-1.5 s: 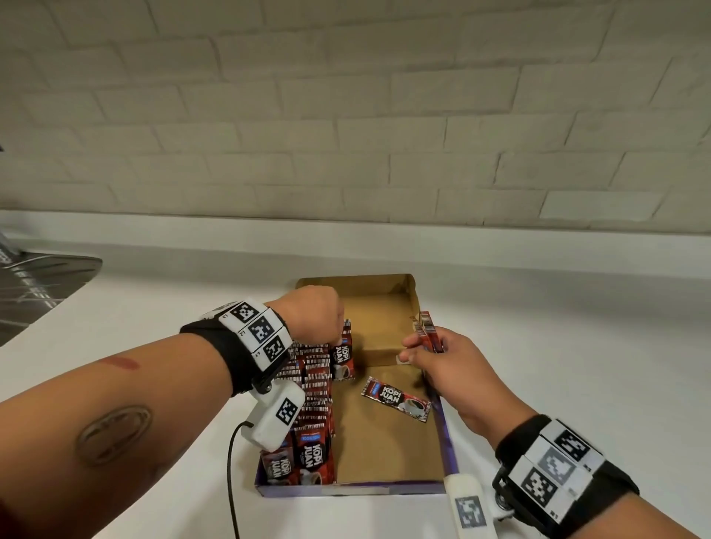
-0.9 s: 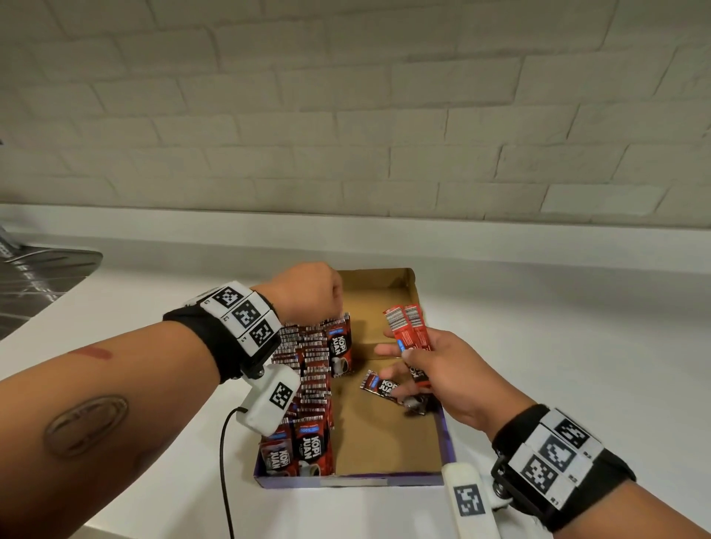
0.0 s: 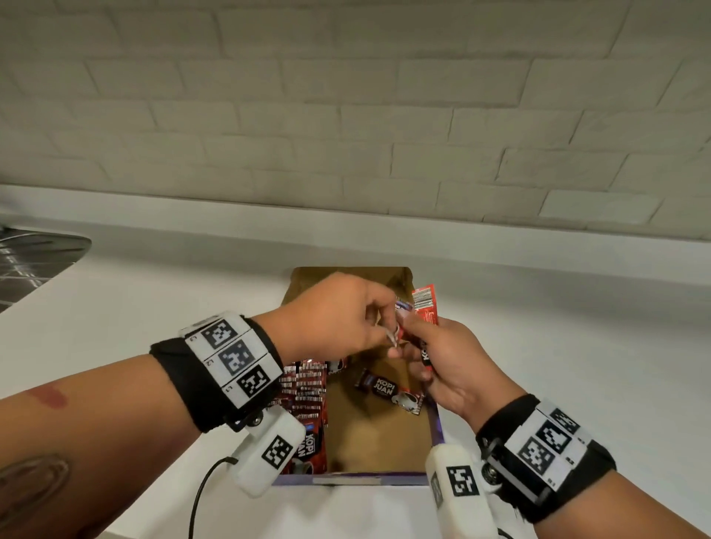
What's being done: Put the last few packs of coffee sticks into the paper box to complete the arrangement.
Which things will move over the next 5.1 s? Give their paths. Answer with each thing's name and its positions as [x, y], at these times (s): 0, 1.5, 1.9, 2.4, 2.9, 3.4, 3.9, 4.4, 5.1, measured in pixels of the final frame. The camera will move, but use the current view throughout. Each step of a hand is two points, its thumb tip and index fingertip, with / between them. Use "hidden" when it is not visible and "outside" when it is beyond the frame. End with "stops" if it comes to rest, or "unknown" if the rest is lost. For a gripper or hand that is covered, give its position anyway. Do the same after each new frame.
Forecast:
red Kopi Juan coffee stick: [400, 319] [367, 326] [342, 347] [338, 345] stops
red Kopi Juan coffee stick: [425, 315] [404, 327] [420, 323] [412, 323] [396, 327] [386, 323] [418, 316] [379, 351] [372, 315]
left hand: [389, 338]/[393, 332] [362, 302]/[355, 304] [343, 328]/[335, 335] [337, 331]/[329, 338] [335, 303]/[329, 301] [380, 312]/[378, 310] [396, 331]/[390, 326] [387, 319]/[387, 315] [352, 291]/[345, 303]
right hand: [401, 312]/[393, 321] [382, 335]/[377, 334] [399, 325]/[394, 329] [402, 339]/[391, 331] [400, 341]/[398, 334] [386, 335]/[387, 326] [401, 317]/[382, 318] [364, 345]/[359, 360] [378, 336]/[374, 337]

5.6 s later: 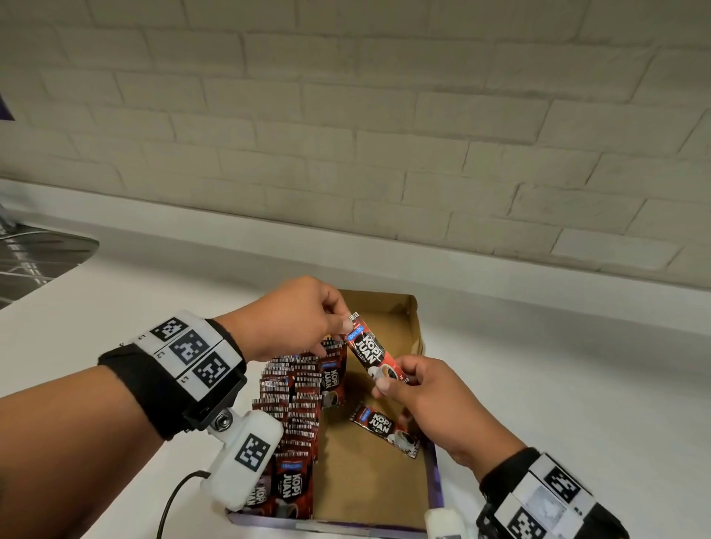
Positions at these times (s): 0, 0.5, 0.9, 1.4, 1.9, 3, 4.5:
red Kopi Juan coffee stick: [371, 351] [365, 366] [368, 361] [336, 382] [337, 378] [335, 380] [337, 387]
red Kopi Juan coffee stick: [384, 429] [384, 429] [384, 429] [378, 422] [378, 422] [378, 420] [370, 365]
left hand: [353, 322]/[349, 329] [360, 332]/[354, 337] [363, 338]/[353, 341] [335, 369]/[328, 373] [336, 365]/[329, 363] [330, 354]/[329, 350] [361, 341]/[343, 344]
right hand: [377, 374]/[372, 374] [371, 371]/[361, 372] [381, 365]/[376, 366] [390, 413]/[390, 412] [390, 428]/[401, 420] [394, 424]/[401, 423] [385, 374]/[371, 368]

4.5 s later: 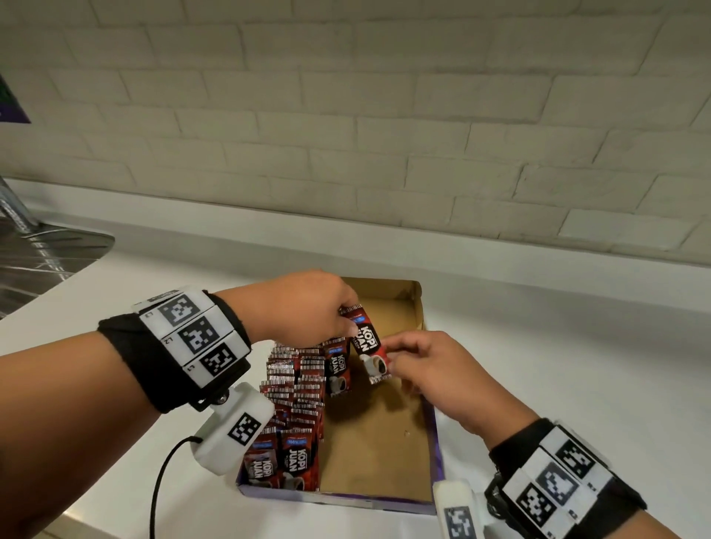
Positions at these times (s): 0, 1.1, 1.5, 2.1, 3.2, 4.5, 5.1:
red Kopi Juan coffee stick: [368, 345] [342, 361] [339, 366] [338, 366] [328, 361] stops
open purple cardboard box: [349, 403] [349, 403] [349, 403] [349, 403] [349, 403] [346, 390] [349, 373]
left hand: [361, 323]/[342, 326] [336, 341]/[333, 353] [330, 342]/[327, 354] [328, 340]/[328, 345] [245, 495]/[241, 395] [269, 471]/[260, 407] [280, 446]/[271, 387]
right hand: [384, 354]/[371, 349] [389, 390]/[381, 379] [384, 392]/[380, 379] [383, 392]/[377, 382] [417, 503]/[444, 407] [415, 487]/[440, 428] [417, 466]/[429, 409]

